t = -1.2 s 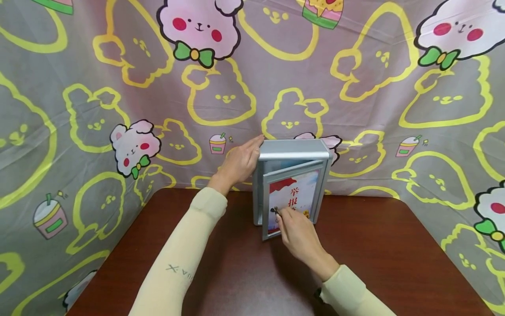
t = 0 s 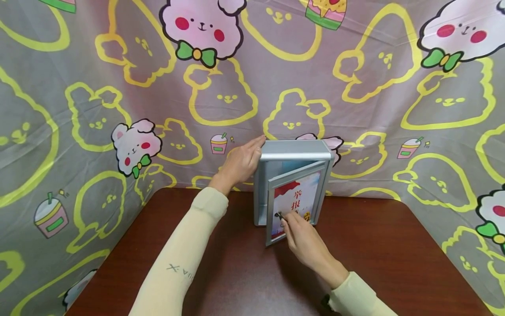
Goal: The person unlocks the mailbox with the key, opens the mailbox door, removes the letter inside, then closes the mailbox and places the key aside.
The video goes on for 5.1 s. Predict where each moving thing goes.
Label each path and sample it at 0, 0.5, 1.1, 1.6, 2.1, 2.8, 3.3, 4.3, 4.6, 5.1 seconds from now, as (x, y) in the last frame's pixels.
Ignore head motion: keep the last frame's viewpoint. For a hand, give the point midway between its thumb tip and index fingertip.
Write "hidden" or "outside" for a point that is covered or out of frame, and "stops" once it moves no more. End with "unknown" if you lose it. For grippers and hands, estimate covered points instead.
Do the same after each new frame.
silver-framed mailbox door: (294, 202) (296, 204) (299, 206) (302, 208) (303, 210) (305, 210) (308, 212) (313, 215) (316, 216) (319, 217)
small mailbox key: (281, 216) (285, 220) (288, 224) (293, 226) (296, 229) (299, 231) (305, 233) (313, 236) (317, 238) (324, 239)
right hand: (282, 225) (286, 227) (290, 230) (296, 233) (299, 235) (304, 238) (308, 239) (318, 242) (321, 242) (328, 242)

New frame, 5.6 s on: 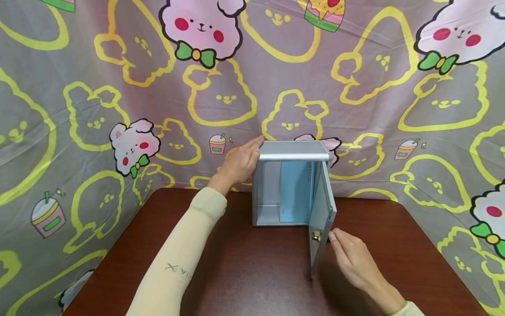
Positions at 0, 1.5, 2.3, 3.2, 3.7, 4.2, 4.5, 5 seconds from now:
silver-framed mailbox door: (322, 218) (339, 219) (345, 218) (348, 216) stops
left hand: (261, 143) (260, 144) (261, 144) (260, 143) (260, 142) (260, 142) (258, 146) (259, 161)
right hand: (333, 242) (352, 228) (360, 226) (367, 223) stops

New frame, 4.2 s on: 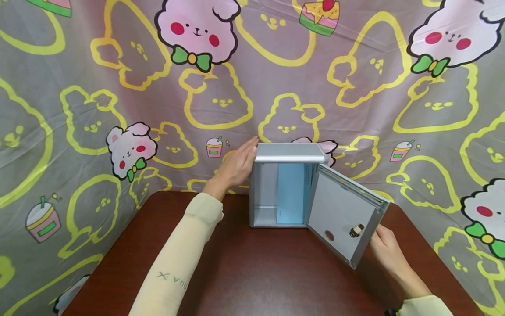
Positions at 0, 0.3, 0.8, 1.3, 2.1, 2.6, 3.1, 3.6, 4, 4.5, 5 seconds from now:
left hand: (257, 144) (254, 149) (255, 163) (274, 182) (279, 181) (279, 181) (285, 184) stops

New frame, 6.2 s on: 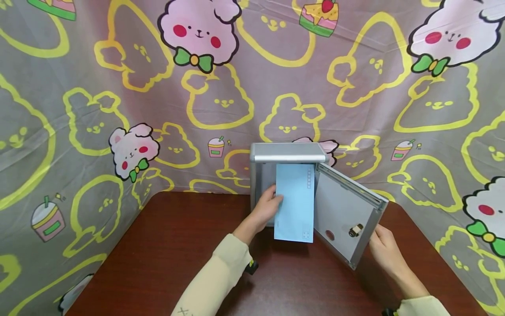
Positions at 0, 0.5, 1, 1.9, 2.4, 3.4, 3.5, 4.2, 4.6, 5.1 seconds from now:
light blue envelope: (294, 202) (294, 204) (296, 206) (296, 218) (283, 233) (286, 250) (286, 252) (288, 260) stops
left hand: (284, 190) (284, 193) (286, 194) (292, 217) (287, 233) (295, 258) (295, 260) (297, 273) stops

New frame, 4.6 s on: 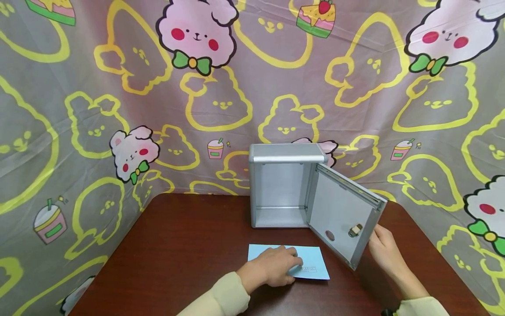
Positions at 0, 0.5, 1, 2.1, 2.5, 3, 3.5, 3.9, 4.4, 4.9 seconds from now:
left hand: (297, 277) (297, 277) (295, 270) (258, 178) (251, 149) (257, 138) (261, 140) (257, 141) stops

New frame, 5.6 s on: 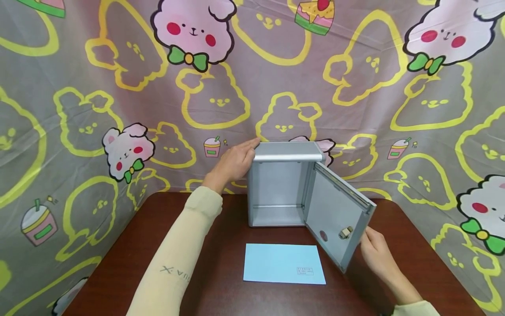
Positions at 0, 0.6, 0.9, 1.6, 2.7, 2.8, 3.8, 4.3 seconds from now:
silver-framed mailbox door: (336, 217) (332, 218) (328, 219) (318, 221) (307, 218) (305, 217) (300, 214) (298, 212)
small mailbox key: hidden hidden hidden (329, 242) (308, 240) (306, 240) (298, 236) (294, 234)
right hand: (354, 228) (347, 227) (341, 227) (330, 243) (309, 239) (306, 239) (298, 237) (294, 237)

